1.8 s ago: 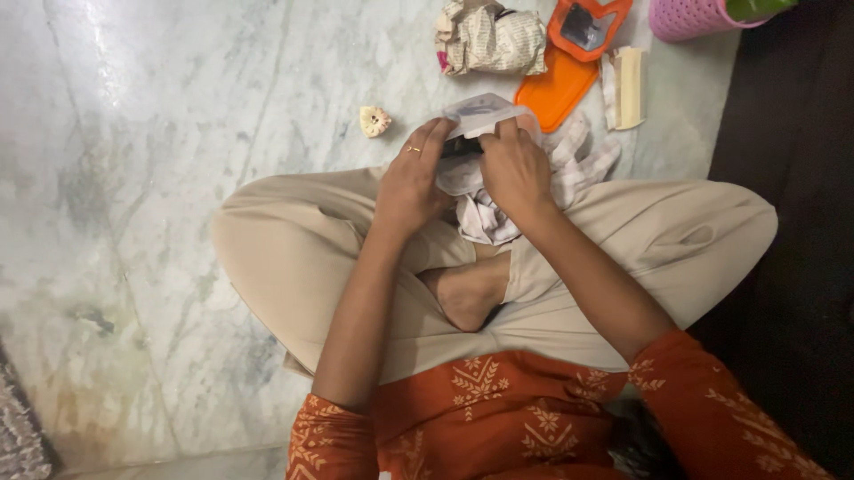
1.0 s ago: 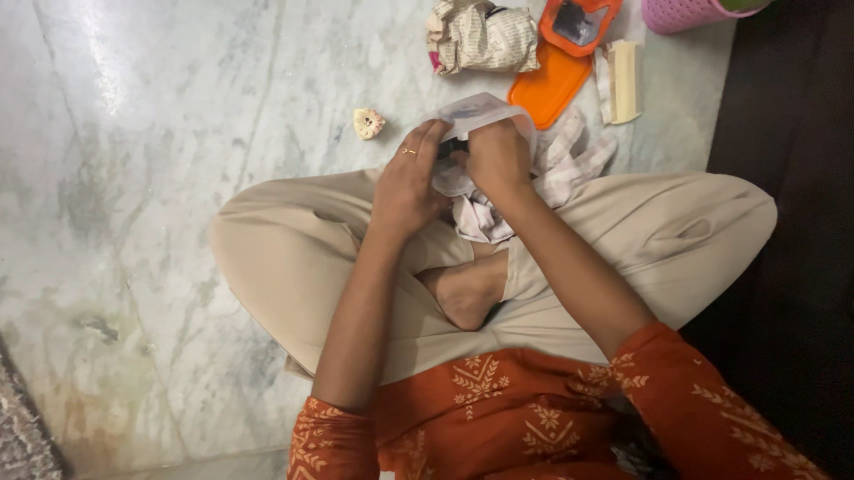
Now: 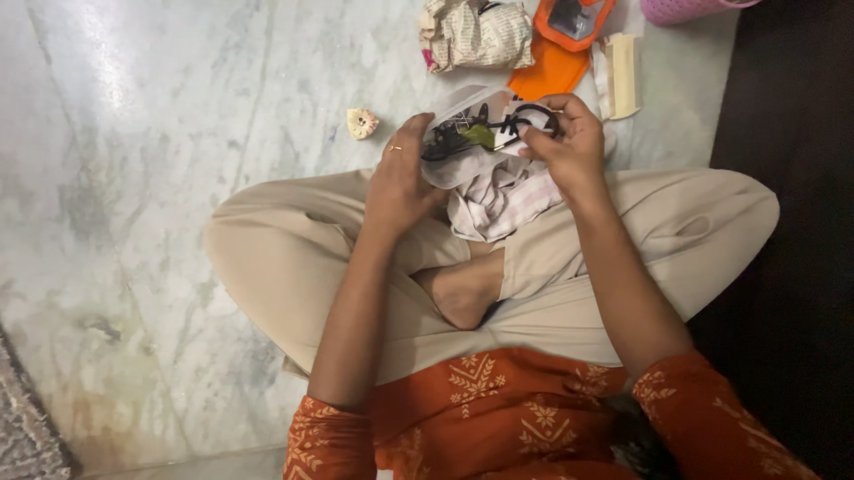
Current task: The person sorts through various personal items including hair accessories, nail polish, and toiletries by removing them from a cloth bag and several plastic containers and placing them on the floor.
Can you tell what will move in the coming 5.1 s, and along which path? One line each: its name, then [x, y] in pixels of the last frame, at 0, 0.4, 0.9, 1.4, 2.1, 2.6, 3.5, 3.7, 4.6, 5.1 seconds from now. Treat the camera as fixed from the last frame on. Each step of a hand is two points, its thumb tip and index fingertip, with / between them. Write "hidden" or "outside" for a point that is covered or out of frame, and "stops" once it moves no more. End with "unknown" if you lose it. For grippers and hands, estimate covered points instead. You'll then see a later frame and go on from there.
clear plastic container: [466, 131] [467, 125] [421, 92] [390, 87] [386, 75] [383, 70] [300, 81] [262, 105] [274, 113] [468, 165]
black hair ties on white card: [526, 125] [541, 103] [558, 94] [480, 89] [473, 94] [476, 92] [470, 87] stops
bunch of nail clippers and hair pins: [458, 135] [453, 127] [396, 108] [375, 97] [354, 73] [386, 60] [399, 72] stops
pale checked cloth: [504, 192] [504, 192] [504, 192] [504, 192] [504, 192] [504, 192] [504, 192] [504, 192] [513, 184] [596, 208]
left hand: [444, 191]/[429, 115] [451, 185]/[423, 111] [435, 155]/[368, 99] [416, 148]/[360, 93] [403, 135]/[423, 90] [421, 126]/[441, 91] [365, 132]/[297, 107] [339, 145]/[224, 157] [357, 151]/[237, 180] [487, 227]/[420, 194]
right hand: [524, 126]/[538, 103] [543, 108]/[548, 86] [557, 107]/[561, 86] [496, 127]/[515, 84] [493, 125]/[496, 95] [487, 121]/[491, 93] [483, 129]/[498, 87] [493, 153]/[506, 117] [479, 217]/[474, 199] [618, 223]/[609, 186]

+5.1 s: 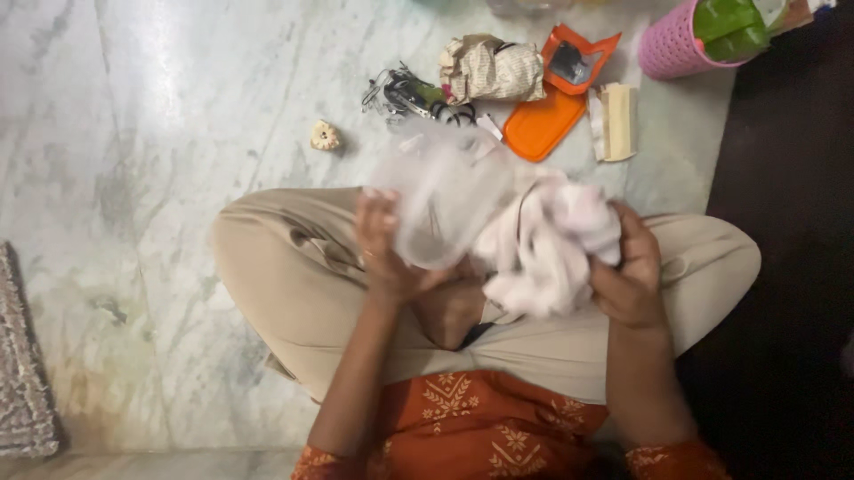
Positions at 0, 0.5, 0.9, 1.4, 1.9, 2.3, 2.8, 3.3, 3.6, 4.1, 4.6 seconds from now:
clear plastic container: [438, 193] [468, 217] [468, 219] [464, 215] [464, 216] [454, 212] [439, 216] [441, 217] [444, 219] [448, 215] [450, 213]
pale checked cloth: [547, 243] [522, 208] [515, 217] [496, 223] [497, 226] [467, 230] [517, 237] [494, 260] [494, 268] [491, 264] [473, 261]
orange pouch with clear window: [576, 59] [576, 59] [576, 59] [567, 69] [596, 98] [525, 137] [456, 205] [462, 204] [468, 201] [467, 199] [480, 182]
left hand: [454, 253]/[389, 214] [476, 277]/[457, 212] [468, 277]/[440, 208] [460, 265]/[425, 199] [466, 256]/[429, 191] [464, 255]/[422, 191] stops
right hand: [568, 259]/[562, 224] [463, 232]/[466, 213] [458, 255]/[463, 241] [559, 109]/[578, 69] [553, 123]/[634, 101] [502, 175]/[561, 136] [443, 229]/[493, 204] [449, 218]/[484, 205] [454, 213]/[491, 203] [455, 213]/[489, 203] [465, 204]/[503, 186]

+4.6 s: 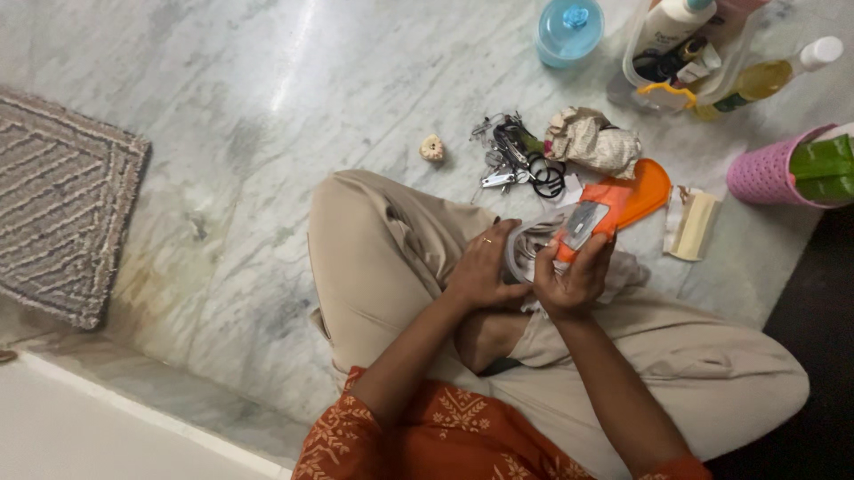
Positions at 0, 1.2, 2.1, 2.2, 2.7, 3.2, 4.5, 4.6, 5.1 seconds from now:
pale checked cloth: [587, 264] [584, 265] [612, 244] stops
orange pouch with clear window: [588, 220] [688, 153] [696, 157] stops
newspaper bag: [592, 143] [592, 143] [557, 177] [521, 208] [491, 235] [492, 239] [511, 245] [506, 236] [515, 243]
left hand: [531, 287]/[515, 221] [525, 294]/[515, 227] [515, 261]/[504, 219] [513, 262]/[506, 231] [492, 251]/[488, 231] [489, 249]/[488, 233] [553, 280]/[475, 223] [544, 263]/[459, 213] [499, 255]/[459, 211]
right hand: [553, 244]/[602, 234] [636, 181]/[664, 156] [559, 227]/[606, 169] [527, 249]/[565, 187] [526, 249]/[530, 236] [532, 256]/[529, 244] [568, 265]/[565, 246] [563, 267]/[554, 244] [603, 279]/[608, 269]

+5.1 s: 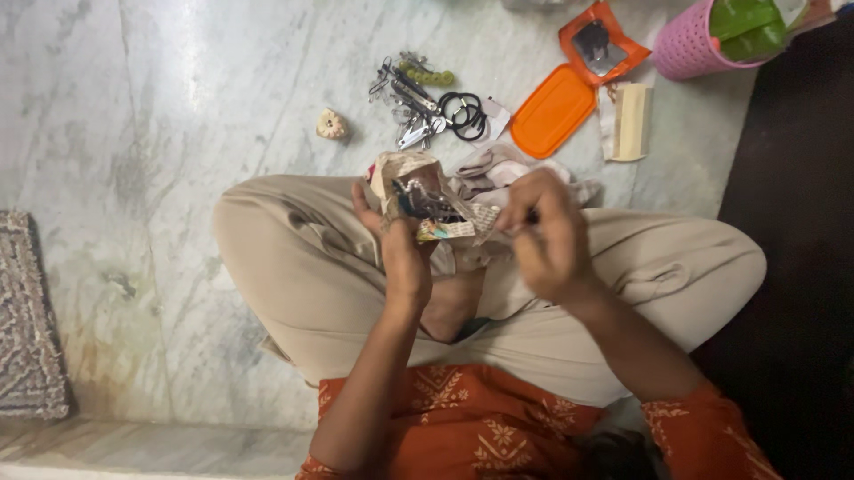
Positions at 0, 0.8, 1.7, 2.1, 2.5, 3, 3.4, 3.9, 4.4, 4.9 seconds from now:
newspaper bag: [427, 200] [453, 205] [446, 210] [442, 186] [385, 192] [362, 182] [314, 76] [267, 56] [256, 23] [271, 36]
bunch of blue and pink beaded hair ties: [427, 201] [439, 214] [415, 211] [427, 197] [366, 186] [332, 161] [289, 30] outside [297, 10] [297, 13]
left hand: [409, 222]/[358, 184] [428, 242]/[406, 176] [433, 261]/[384, 179] [374, 238]/[378, 178] [334, 199]/[379, 173] [305, 184]/[345, 156] [236, 59]/[277, 60] [205, 41]/[238, 60] [222, 16]/[205, 28] outside
right hand: [512, 222]/[511, 212] [507, 202]/[501, 196] [443, 253]/[458, 172] [451, 218]/[464, 180] [375, 213]/[398, 182] [347, 200]/[372, 168] [334, 58]/[336, 55] [349, 10]/[366, 13] [384, 4]/outside [412, 48]/[428, 12]

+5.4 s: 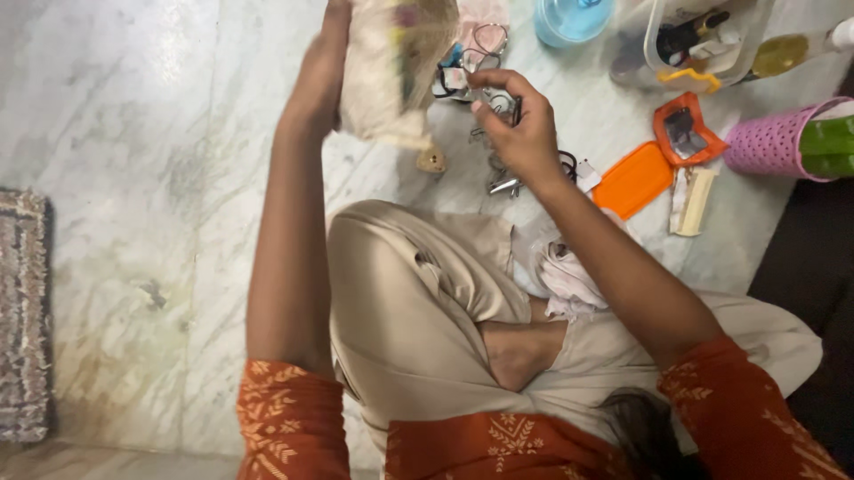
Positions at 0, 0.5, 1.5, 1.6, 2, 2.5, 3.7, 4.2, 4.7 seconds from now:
newspaper bag: [394, 67] [397, 157] [428, 150] [407, 141] [407, 144] [393, 144] [369, 177] [394, 151] [414, 170]
light blue fabric flower hair tie: hidden [390, 181] hidden hidden hidden hidden [395, 74] stops
black scrunchie: hidden [371, 188] hidden hidden hidden hidden [382, 214] [391, 204] [394, 211]
left hand: [334, 1]/[383, 27] [333, 98]/[398, 83] [380, 139]/[417, 119] [367, 116]/[397, 104] [356, 96]/[380, 104] [321, 99]/[367, 84] [271, 128]/[349, 96] [311, 115]/[377, 97] [346, 109]/[378, 125]
right hand: [478, 110]/[476, 80] [492, 90]/[496, 73] [425, 208]/[430, 192] [423, 197]/[422, 185] [417, 191]/[415, 177] [397, 189]/[399, 170] [473, 58]/[484, 24] [395, 216]/[397, 208] [397, 244]/[396, 221]

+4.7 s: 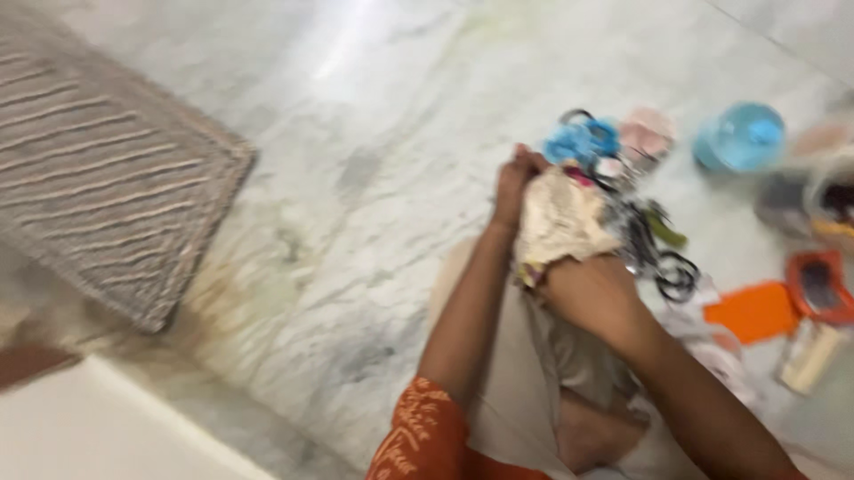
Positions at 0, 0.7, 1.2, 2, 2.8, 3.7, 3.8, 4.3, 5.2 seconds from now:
newspaper bag: [563, 221] [551, 201] [535, 212] [533, 202] [600, 353] [681, 345] [680, 344] [647, 374] [654, 389]
black scrunchie: [540, 250] [552, 261] [730, 172] [615, 142] stops
left hand: [524, 151]/[545, 173] [491, 141]/[546, 144] [475, 133]/[535, 130] [470, 127]/[525, 128] [618, 275]/[624, 269] [604, 313]/[614, 312] [601, 307]/[615, 309] [616, 308]/[624, 299] [618, 334]/[626, 324]
right hand: [538, 279]/[543, 259] [552, 276]/[554, 251] [763, 183]/[779, 142] [688, 196]/[694, 168] [668, 343]/[645, 317] [744, 393]/[743, 357] [748, 392]/[741, 356] [715, 383]/[702, 372] [738, 382]/[719, 391]

